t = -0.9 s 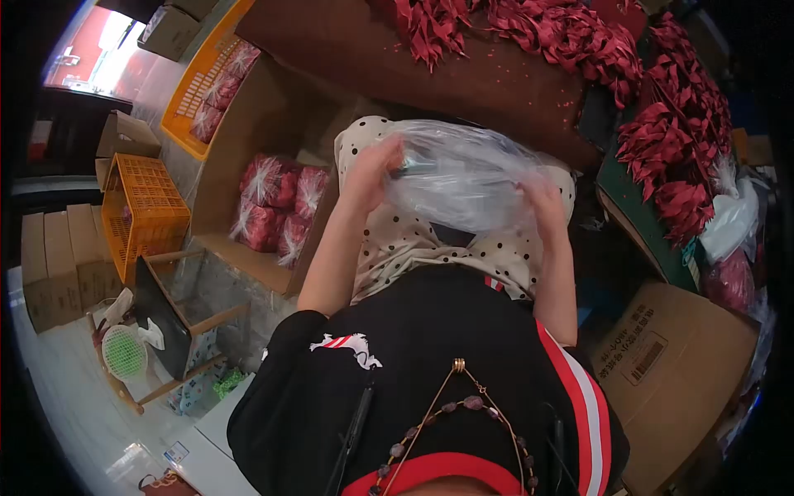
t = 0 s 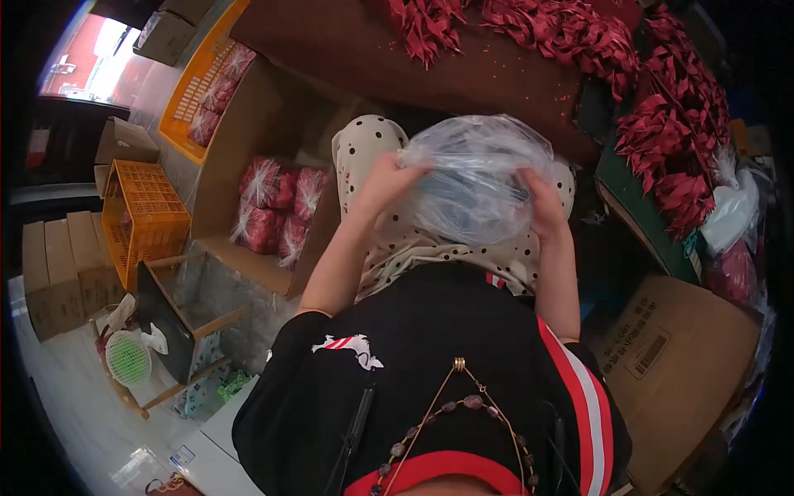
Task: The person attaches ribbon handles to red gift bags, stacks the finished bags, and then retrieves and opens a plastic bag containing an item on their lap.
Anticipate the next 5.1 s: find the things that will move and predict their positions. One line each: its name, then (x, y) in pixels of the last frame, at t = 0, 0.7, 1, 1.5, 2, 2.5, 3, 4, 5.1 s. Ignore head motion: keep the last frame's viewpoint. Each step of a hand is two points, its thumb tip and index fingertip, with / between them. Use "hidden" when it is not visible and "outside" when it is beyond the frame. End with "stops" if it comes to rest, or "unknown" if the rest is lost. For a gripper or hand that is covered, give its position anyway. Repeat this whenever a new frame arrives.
clear plastic bag with a dark item: (474, 177) (473, 175) (475, 172) (471, 172) (470, 179) (473, 183) (478, 169) (460, 176) (456, 170)
left hand: (427, 167)/(426, 170) (436, 171)/(436, 164) (434, 149)/(443, 153) (441, 151)/(444, 167) (423, 134)/(443, 143) (402, 129)/(441, 138) (422, 161)/(442, 162) (462, 234)/(471, 201) (465, 216)/(466, 195)
right hand: (526, 167)/(513, 168) (514, 172)/(508, 166) (511, 174)/(506, 167) (498, 201)/(494, 186) (534, 177)/(503, 170) (517, 189)/(509, 178) (523, 170)/(517, 158) (489, 168)/(504, 152) (466, 147)/(466, 142)

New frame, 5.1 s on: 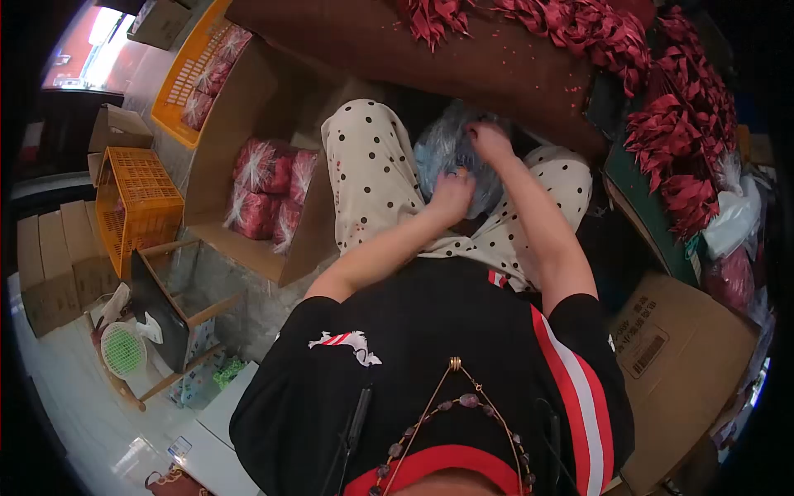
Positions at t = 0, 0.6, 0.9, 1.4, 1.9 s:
left hand: (467, 204)/(468, 182) (463, 233)/(466, 195) (462, 227)/(467, 186) (462, 230)/(455, 202) (463, 209)/(463, 188)
right hand: (470, 134)/(470, 128) (474, 129)/(479, 106) (473, 153)/(475, 132) (473, 142)/(483, 120) (477, 173)/(476, 156)

